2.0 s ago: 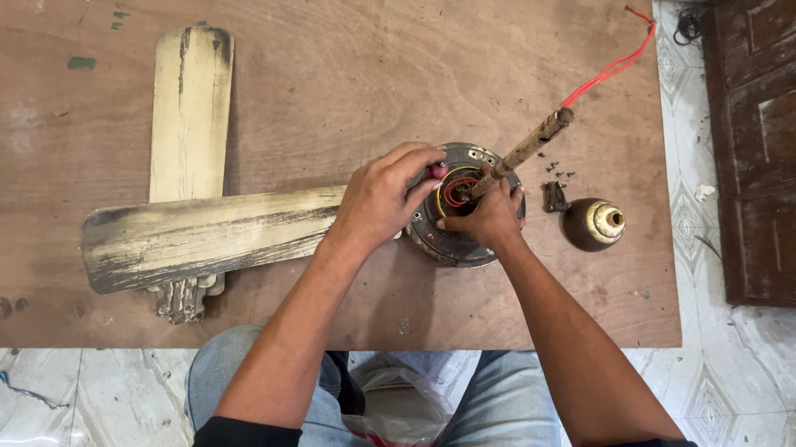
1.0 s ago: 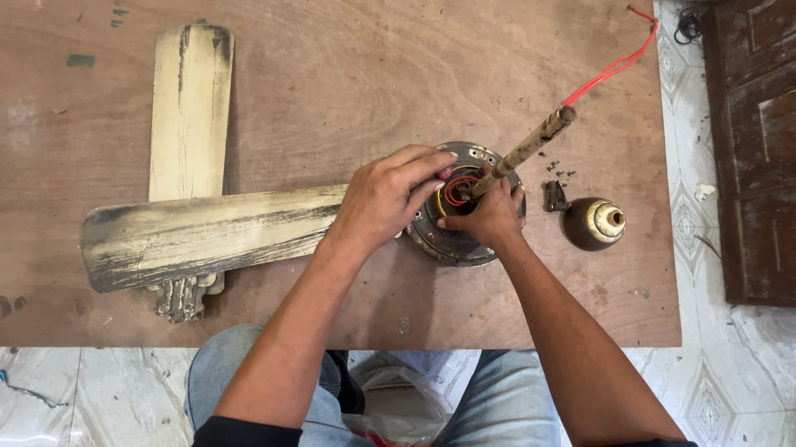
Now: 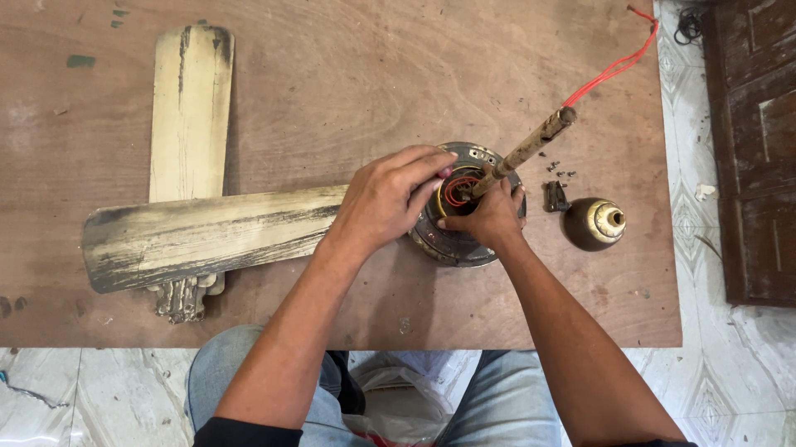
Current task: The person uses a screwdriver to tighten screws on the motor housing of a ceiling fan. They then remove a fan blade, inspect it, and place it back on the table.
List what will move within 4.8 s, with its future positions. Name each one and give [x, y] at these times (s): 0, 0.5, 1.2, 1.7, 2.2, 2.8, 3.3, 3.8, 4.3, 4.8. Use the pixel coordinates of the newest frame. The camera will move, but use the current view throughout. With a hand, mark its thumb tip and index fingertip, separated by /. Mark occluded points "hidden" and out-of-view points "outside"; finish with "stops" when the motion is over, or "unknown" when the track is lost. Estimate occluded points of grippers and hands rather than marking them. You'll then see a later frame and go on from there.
left hand: [439, 183]/[453, 159] [436, 178]/[443, 150] [435, 175]/[439, 149] [431, 175]/[446, 153] [434, 179]/[450, 156] [440, 181]/[448, 154] [432, 178]/[447, 148] [438, 182]/[456, 155] [438, 181]/[442, 151] [432, 179]/[449, 151]

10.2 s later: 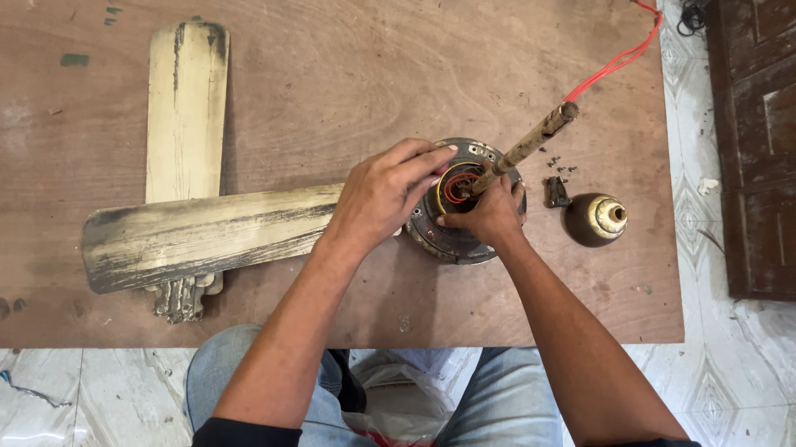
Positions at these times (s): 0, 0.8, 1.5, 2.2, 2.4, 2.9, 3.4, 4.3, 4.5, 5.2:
left hand: [438, 182]/[451, 153] [439, 184]/[445, 155] [434, 179]/[448, 143] [435, 178]/[449, 142] [437, 181]/[441, 148] [434, 179]/[439, 147] [438, 183]/[437, 152] [436, 187]/[437, 153] [437, 183]/[444, 146] [431, 176]/[436, 144]

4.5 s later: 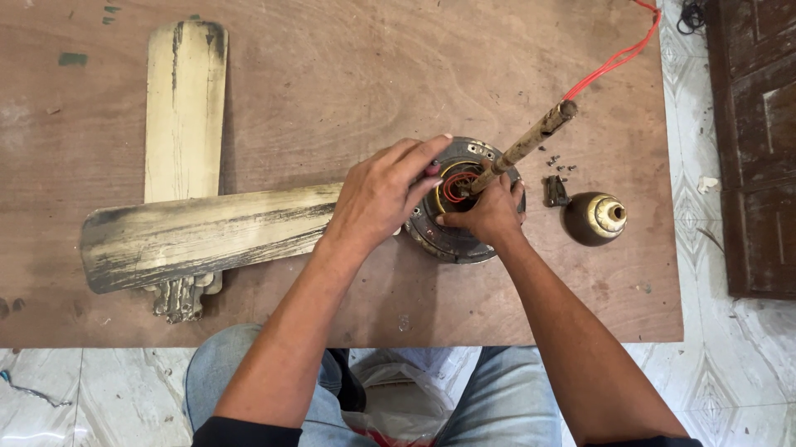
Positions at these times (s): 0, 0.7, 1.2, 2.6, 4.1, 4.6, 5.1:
left hand: [437, 183]/[443, 146] [430, 175]/[436, 144] [428, 180]/[437, 150] [433, 185]/[436, 150] [434, 184]/[426, 158] [427, 178]/[442, 154] [425, 171]/[439, 146]

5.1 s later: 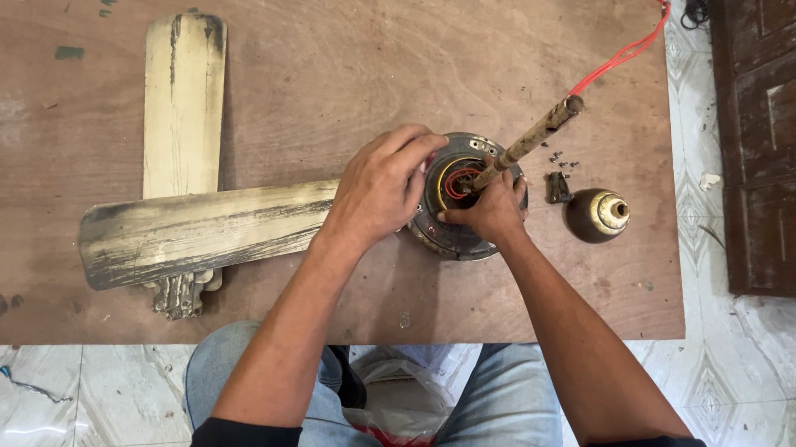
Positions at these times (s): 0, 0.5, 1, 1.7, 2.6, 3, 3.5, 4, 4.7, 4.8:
red-handled screwdriver: [429, 159] [431, 158] [433, 163] [435, 163] [446, 171] [407, 158] [413, 166] [421, 159] stops
left hand: [427, 166]/[442, 140] [431, 166]/[444, 142] [419, 168]/[450, 141] [440, 178]/[444, 147] [455, 181]/[454, 155] [430, 170]/[406, 156] [433, 169]/[408, 161] [432, 165]/[426, 146] [418, 163]/[440, 133] [414, 165]/[439, 134]

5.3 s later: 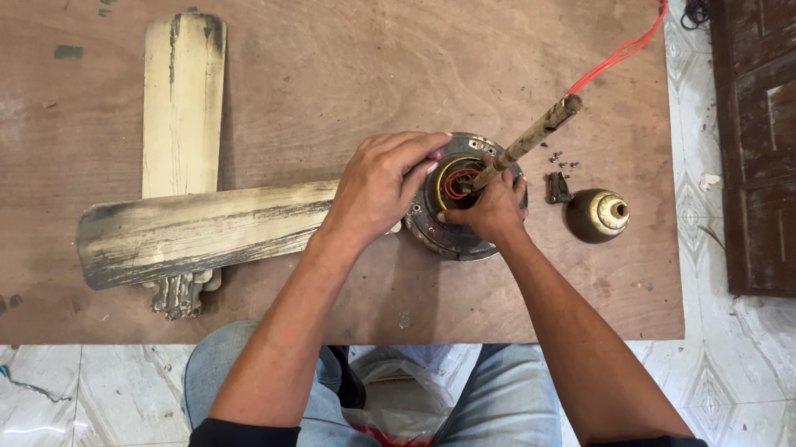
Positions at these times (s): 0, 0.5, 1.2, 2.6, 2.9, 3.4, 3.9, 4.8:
left hand: [434, 166]/[445, 140] [435, 167]/[450, 141] [438, 168]/[453, 143] [432, 167]/[446, 141] [438, 171]/[444, 144] [446, 184]/[439, 158] [439, 177]/[447, 145] [445, 188]/[434, 160]

